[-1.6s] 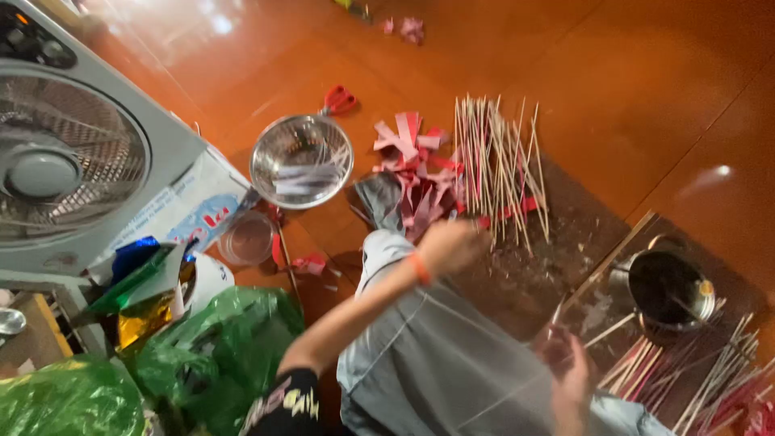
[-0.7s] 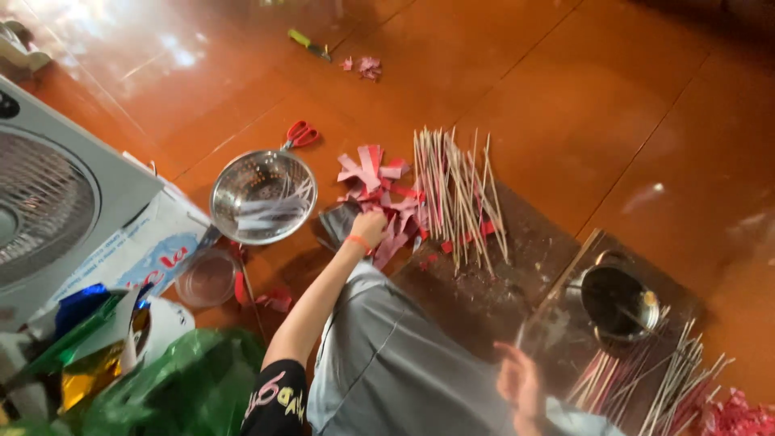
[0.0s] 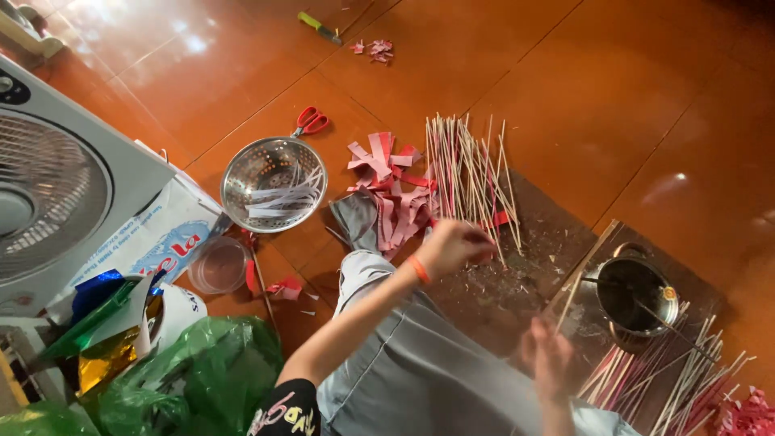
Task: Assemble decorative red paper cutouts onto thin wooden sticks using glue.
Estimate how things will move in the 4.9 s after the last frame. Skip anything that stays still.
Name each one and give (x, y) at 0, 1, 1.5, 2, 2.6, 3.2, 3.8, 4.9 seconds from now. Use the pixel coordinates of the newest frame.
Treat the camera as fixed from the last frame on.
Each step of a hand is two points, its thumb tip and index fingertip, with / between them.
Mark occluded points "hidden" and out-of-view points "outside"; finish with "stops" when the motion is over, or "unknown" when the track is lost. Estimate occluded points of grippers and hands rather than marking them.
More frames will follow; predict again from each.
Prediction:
thin wooden stick: (555, 337) (573, 342) (598, 351) (587, 349) (597, 375) (656, 434) outside outside
red fringed paper strip: (477, 248) (525, 317) (565, 321) (545, 315) (542, 335) (553, 379) (594, 354) (591, 365)
pink paper strip: hidden (506, 318) (463, 261) (364, 215) (365, 230) stops
left hand: (491, 248)/(493, 243) (523, 320)/(537, 311) (451, 256)/(457, 249) (366, 213)/(364, 211) (535, 294)/(532, 327) (572, 343)/(580, 367) (556, 345)/(571, 337) (548, 347)/(591, 311)
right hand: (541, 325)/(528, 335) (544, 317)/(558, 296) (578, 318)/(591, 305) (565, 321)/(571, 309) (563, 355)/(574, 338) (677, 418)/(625, 367) (656, 422)/(616, 383) (679, 415)/(629, 362)

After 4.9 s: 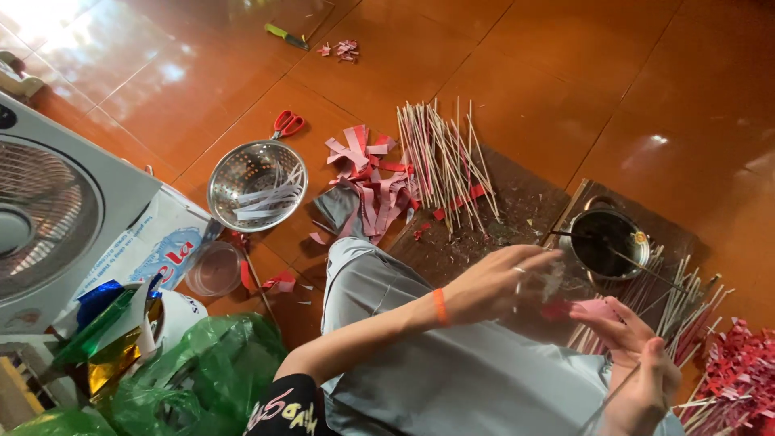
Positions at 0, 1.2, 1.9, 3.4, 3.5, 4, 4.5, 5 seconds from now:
thin wooden stick: (630, 375) (563, 323) (521, 342) (531, 290) (537, 293) (510, 302) (527, 316) (500, 328)
red fringed paper strip: (576, 310) (510, 280) (496, 248) (522, 300) (529, 304) (558, 286) (577, 304) (579, 309)
left hand: (534, 300)/(566, 258) (492, 254)/(498, 254) (489, 251)/(495, 238) (538, 293)/(544, 280) (534, 296)/(540, 283) (519, 319)/(542, 292) (526, 313)/(540, 304) (515, 338)/(554, 289)
right hand: (658, 338)/(610, 301) (558, 316)/(531, 305) (510, 320)/(489, 310) (512, 299)/(532, 265) (513, 301)/(535, 267) (572, 303)/(606, 275) (572, 321)/(603, 292) (587, 324)/(627, 298)

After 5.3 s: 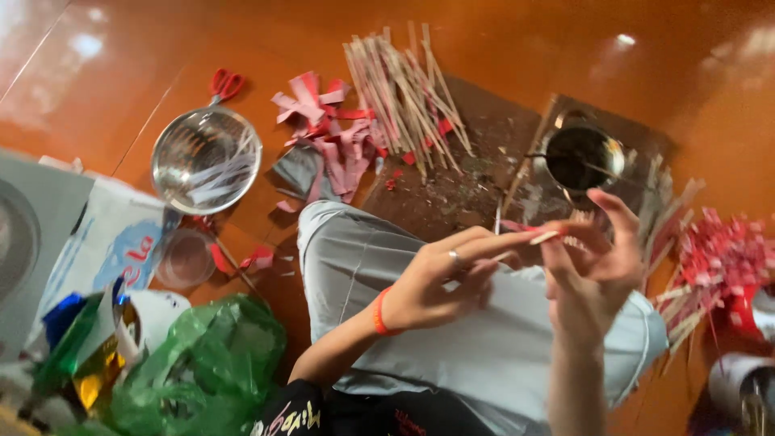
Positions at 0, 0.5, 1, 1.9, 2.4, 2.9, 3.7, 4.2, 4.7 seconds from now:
thin wooden stick: (466, 269) (468, 276) (470, 271) (453, 282) (458, 295) (458, 279) (424, 261) stops
red fringed paper strip: (539, 233) (545, 283) (554, 223) (553, 240) (541, 262) (523, 272) (509, 228) (502, 238) (499, 227)
left hand: (491, 266)/(528, 231) (489, 264)/(515, 229) (491, 260)/(519, 229) (482, 283)/(530, 258) (486, 291)/(527, 274) (486, 279)/(534, 250) (477, 257)/(497, 234) (477, 252)/(489, 221) (473, 247)/(483, 227)
right hand: (555, 237)/(604, 195) (549, 247)/(604, 202) (537, 252)/(588, 201) (551, 252)/(587, 214) (533, 279)/(570, 211) (532, 257)/(584, 218) (528, 234)/(562, 207) (512, 234)/(560, 184) (501, 237)/(544, 184)

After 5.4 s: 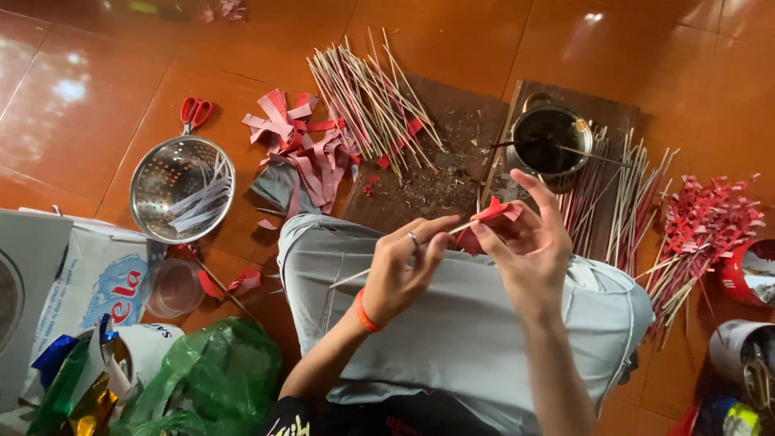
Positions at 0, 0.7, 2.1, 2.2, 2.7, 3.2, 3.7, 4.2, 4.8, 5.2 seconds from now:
thin wooden stick: (419, 246) (434, 251) (447, 245) (447, 246) (449, 254) (448, 256) (441, 251) stops
red fringed paper strip: (487, 222) (488, 228) (467, 212) (468, 211) (471, 218) (473, 216) (469, 215) stops
left hand: (443, 235)/(454, 216) (442, 249)/(452, 249) (453, 242)/(453, 227) (453, 244)/(453, 230) (454, 251)/(459, 238) (451, 253)/(455, 244) (442, 245)/(450, 238) stops
right hand: (478, 226)/(517, 172) (477, 239)/(507, 178) (474, 252)/(496, 206) (468, 258)/(493, 210) (470, 254)/(496, 210) (474, 257)/(503, 216) (470, 262)/(497, 223) (466, 258)/(492, 219) (464, 261)/(490, 221) (461, 265)/(491, 218)

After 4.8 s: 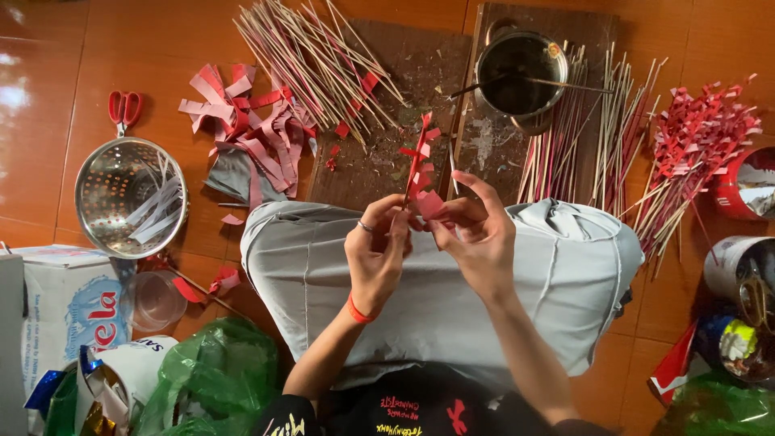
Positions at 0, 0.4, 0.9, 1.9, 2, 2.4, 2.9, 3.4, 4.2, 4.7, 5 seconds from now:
thin wooden stick: (402, 218) (404, 214) (409, 209) (415, 215) (416, 215) (420, 212) (421, 215) (424, 210) (422, 206) (419, 205) (437, 204)
red fringed paper strip: (421, 170) (427, 167) (432, 168) (441, 173) (440, 173) (439, 168) (450, 173) (446, 161) (453, 156) (447, 155) (484, 144)
left hand: (404, 216)/(406, 200) (405, 216)/(410, 204) (408, 218)/(409, 200) (410, 217)/(418, 202) (414, 219)/(417, 202) (416, 224)/(417, 206) (419, 220)/(424, 212) (418, 227)/(425, 203) (415, 220)/(421, 198) (413, 220)/(417, 195) (421, 230)/(425, 205)
right hand: (433, 223)/(456, 173) (430, 227)/(457, 169) (437, 231)/(462, 168) (431, 231)/(462, 171) (430, 230)/(462, 172) (431, 229)/(457, 175) (431, 229)/(457, 176) (433, 226)/(459, 177) (430, 220)/(451, 176) (422, 217)/(445, 175) (440, 206)/(464, 171)

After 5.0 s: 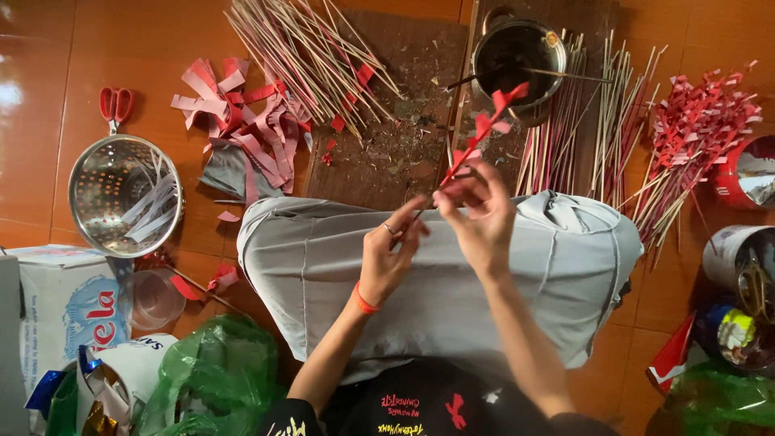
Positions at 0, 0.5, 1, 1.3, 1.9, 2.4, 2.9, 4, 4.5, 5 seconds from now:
thin wooden stick: (434, 196) (452, 186) (450, 184) (443, 188) (405, 166) (419, 166) (412, 160) (407, 159) (397, 158) (387, 156)
red fringed paper strip: (481, 133) (488, 122) (493, 120) (475, 124) (432, 90) (434, 99) (426, 89) (423, 103) (406, 97) (393, 94)
left hand: (418, 223)/(422, 197) (424, 231)/(441, 226) (426, 223)/(432, 209) (431, 209)/(437, 188) (399, 177)/(408, 163) (406, 186)/(420, 178) (402, 180)/(412, 168) (400, 168)/(412, 162) (389, 166)/(403, 158) (380, 165)/(393, 156)
right hand: (437, 198)/(461, 161) (452, 198)/(479, 150) (450, 193)/(478, 152) (444, 205)/(471, 149) (509, 134)/(464, 136) (424, 218)/(418, 178) (471, 172)/(458, 146) (497, 86)/(507, 117) (443, 167)/(426, 143) (406, 188)/(394, 154)

